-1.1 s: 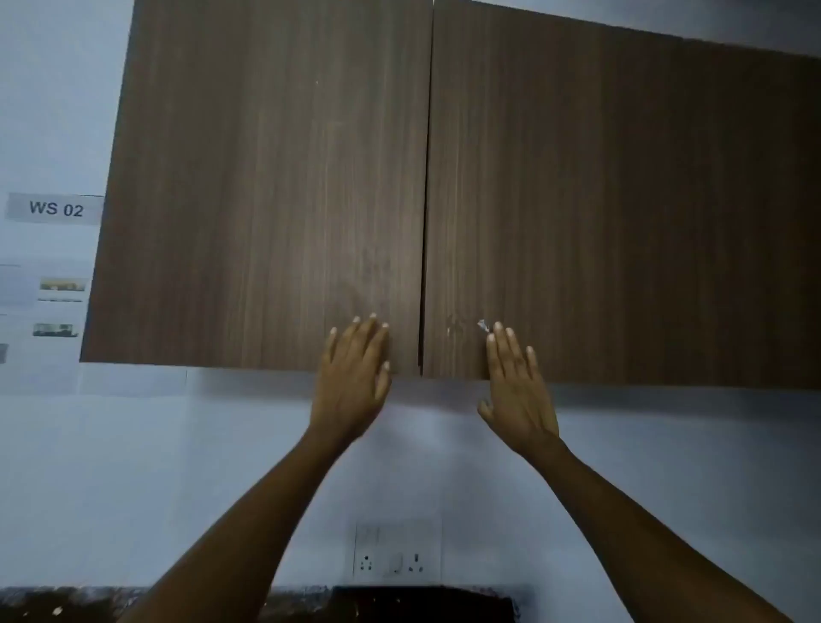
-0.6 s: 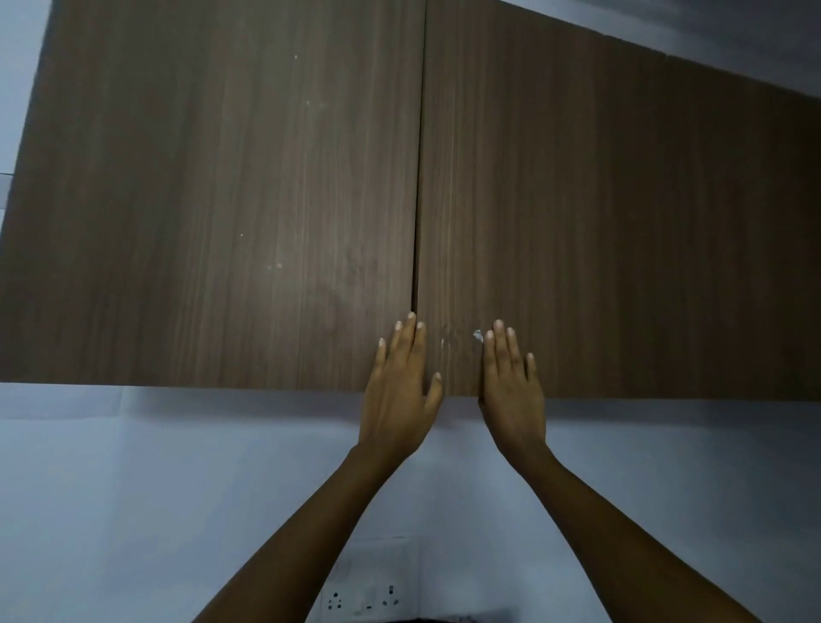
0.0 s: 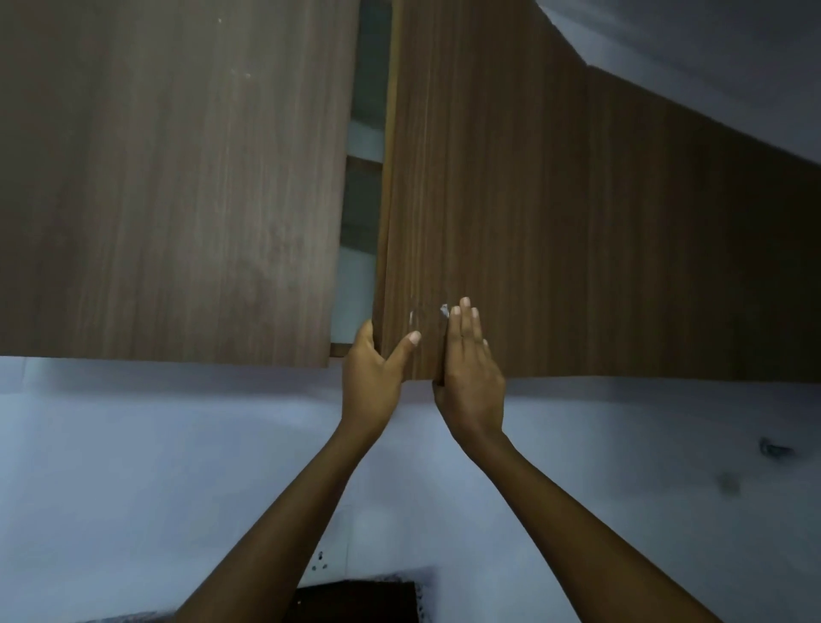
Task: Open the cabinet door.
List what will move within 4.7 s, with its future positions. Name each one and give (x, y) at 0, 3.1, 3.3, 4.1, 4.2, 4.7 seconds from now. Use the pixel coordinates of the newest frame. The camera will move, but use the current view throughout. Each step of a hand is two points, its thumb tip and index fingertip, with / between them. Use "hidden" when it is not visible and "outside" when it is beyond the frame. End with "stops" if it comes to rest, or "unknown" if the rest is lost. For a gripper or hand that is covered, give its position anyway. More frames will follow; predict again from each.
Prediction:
wooden cabinet door: (488, 193) outside (642, 218) stops
wooden cabinet door: (173, 177) (173, 177) (173, 177) (173, 177) (173, 177) (154, 168)
left hand: (414, 330)/(391, 313) outside (799, 434)/(798, 385) (333, 368)/(341, 320) (334, 364)/(334, 310) (334, 360)/(325, 305)

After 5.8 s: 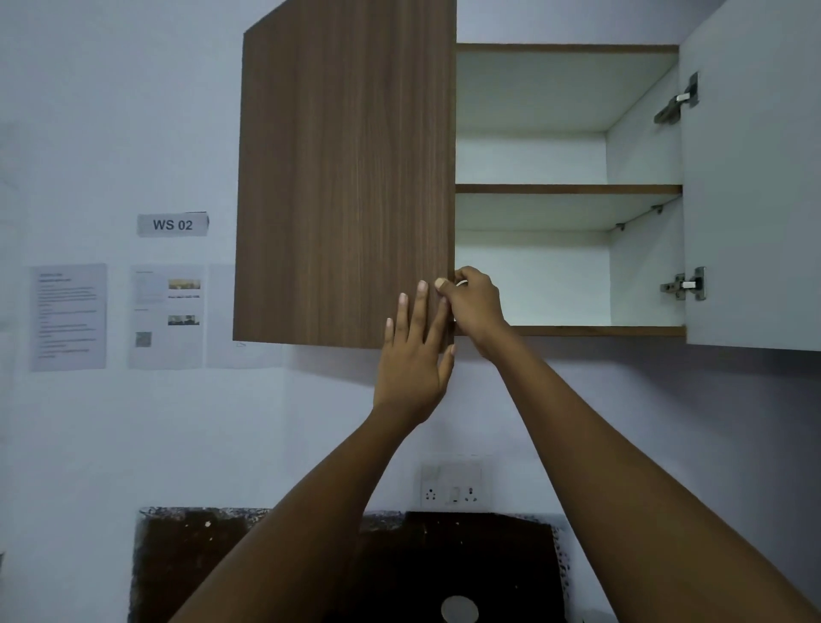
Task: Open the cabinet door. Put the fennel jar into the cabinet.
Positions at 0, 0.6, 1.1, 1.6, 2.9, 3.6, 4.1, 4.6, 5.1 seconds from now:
wooden cabinet door: (344, 167) (311, 154) (216, 137) (87, 124) (2, 267) stops
left hand: (450, 342)/(438, 294) (367, 343)/(346, 276) (185, 355)/(132, 266) outside (2, 583)/(35, 519) outside outside outside outside
right hand: (440, 277)/(442, 288) (355, 258)/(368, 273) (140, 230)/(160, 249) outside (64, 499)/(98, 484) outside outside outside outside

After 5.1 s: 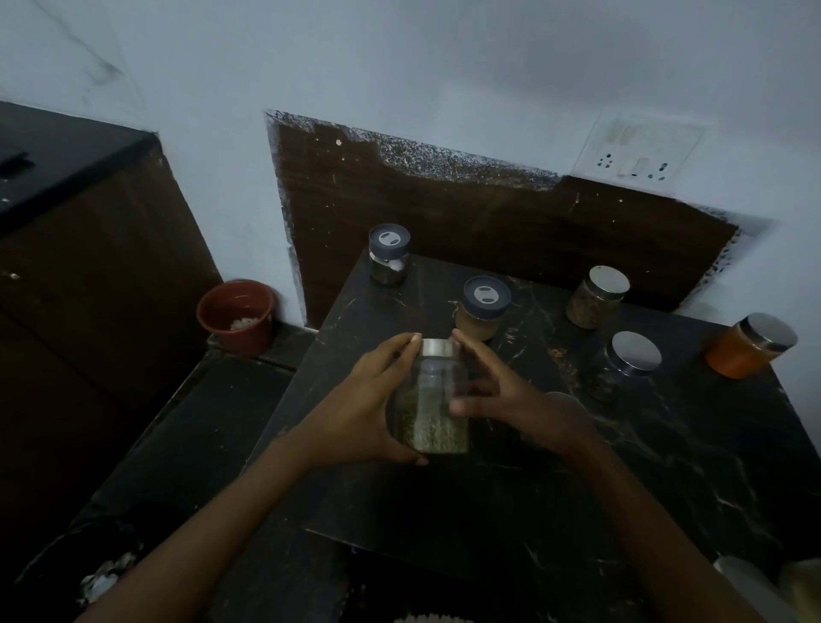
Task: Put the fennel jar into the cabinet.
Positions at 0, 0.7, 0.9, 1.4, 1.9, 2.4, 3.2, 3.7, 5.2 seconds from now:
glass jar of fennel with silver lid: (436, 398) (454, 391) (455, 387) (460, 387) (464, 381) (467, 374) (523, 173) outside outside
left hand: (429, 460)/(425, 329) (444, 456)/(426, 322) (450, 457)/(429, 317) (461, 460)/(439, 317) (463, 453)/(446, 313) (466, 444)/(449, 300) (507, 257)/(509, 75) outside outside
right hand: (447, 405)/(448, 331) (467, 462)/(475, 320) (465, 451)/(465, 320) (476, 454)/(474, 319) (478, 449)/(478, 311) (485, 447)/(485, 303) (523, 271)/(574, 66) outside outside

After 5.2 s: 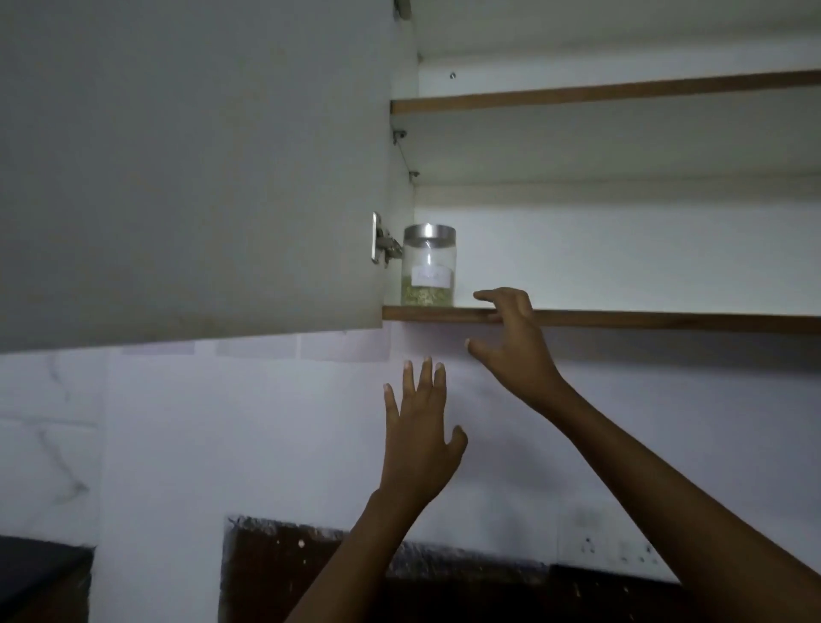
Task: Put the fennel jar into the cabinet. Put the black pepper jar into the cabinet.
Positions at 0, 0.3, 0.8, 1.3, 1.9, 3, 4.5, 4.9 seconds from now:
left hand: (462, 417)/(439, 356) (514, 551)/(520, 511) outside outside unknown
right hand: (468, 341)/(473, 296) (549, 556)/(539, 525) outside outside outside unknown

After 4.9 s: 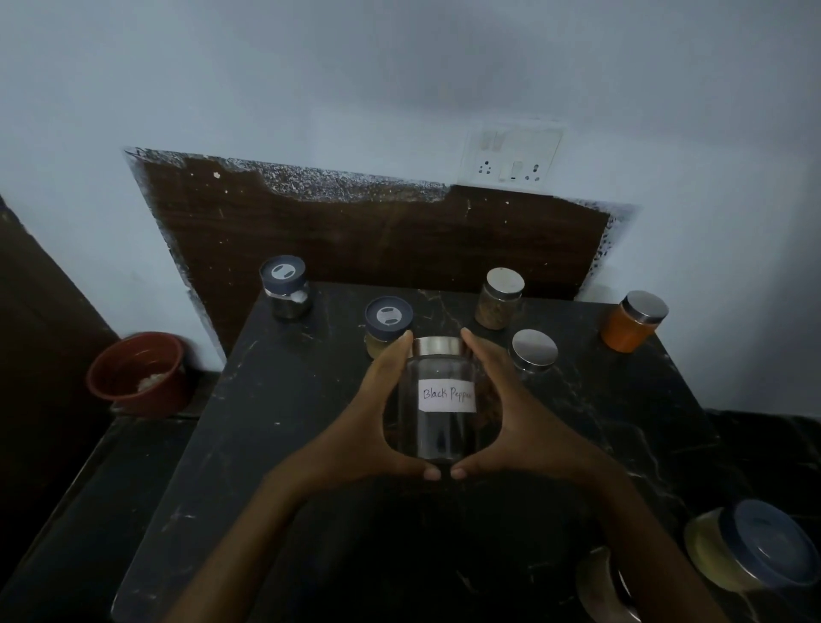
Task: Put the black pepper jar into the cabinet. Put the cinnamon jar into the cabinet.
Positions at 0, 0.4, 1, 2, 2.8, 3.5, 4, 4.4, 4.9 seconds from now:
glass jar of black pepper with silver lid: (440, 399) (437, 317) outside outside outside stops
glass jar of cinnamon with silver lid: (613, 587) (613, 587) (613, 587) (613, 587) (613, 587) (613, 587) (613, 587) (631, 577) (627, 502)
left hand: (442, 475)/(416, 330) (440, 391)/(410, 246) outside outside outside (682, 381)/(712, 374) (644, 570)/(670, 561) (617, 553)/(662, 546) (622, 576)/(647, 416)
right hand: (450, 471)/(458, 325) (446, 393)/(459, 236) outside outside outside (693, 390)/(678, 358) (659, 608)/(665, 531) (634, 594)/(664, 526) (659, 448)/(647, 430)

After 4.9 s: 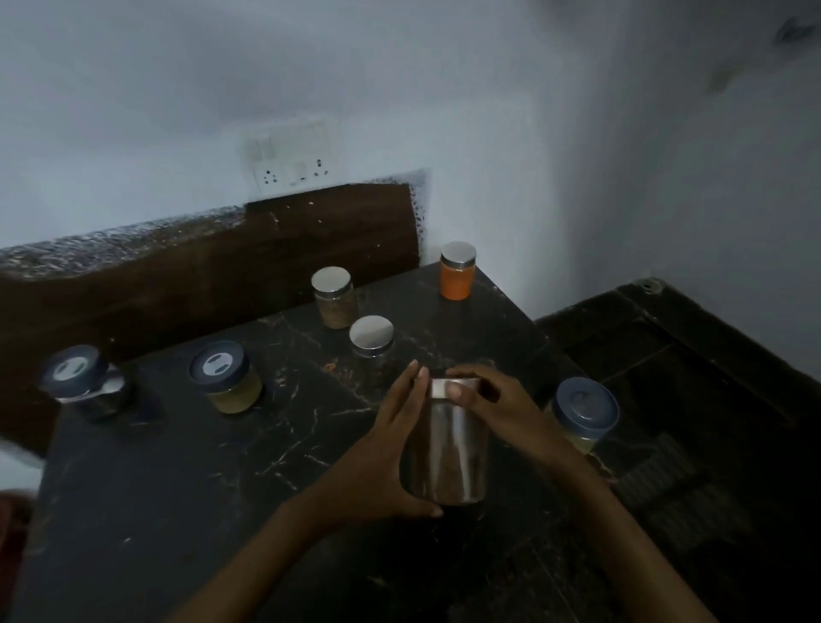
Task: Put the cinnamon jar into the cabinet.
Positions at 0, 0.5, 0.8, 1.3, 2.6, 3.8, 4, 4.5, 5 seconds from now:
glass jar of cinnamon with silver lid: (452, 442) (298, 410) (252, 421) (211, 397) (207, 363) (51, 139) outside hidden outside
left hand: (452, 512)/(425, 366) (306, 498)/(251, 331) (268, 509)/(204, 337) (243, 474)/(159, 308) (245, 453)/(155, 266) (106, 266)/outside outside unknown
right hand: (446, 388)/(442, 374) (327, 495)/(325, 319) (288, 502)/(267, 322) (256, 490)/(233, 281) (247, 453)/(207, 254) (156, 264)/outside (53, 60)/outside unknown

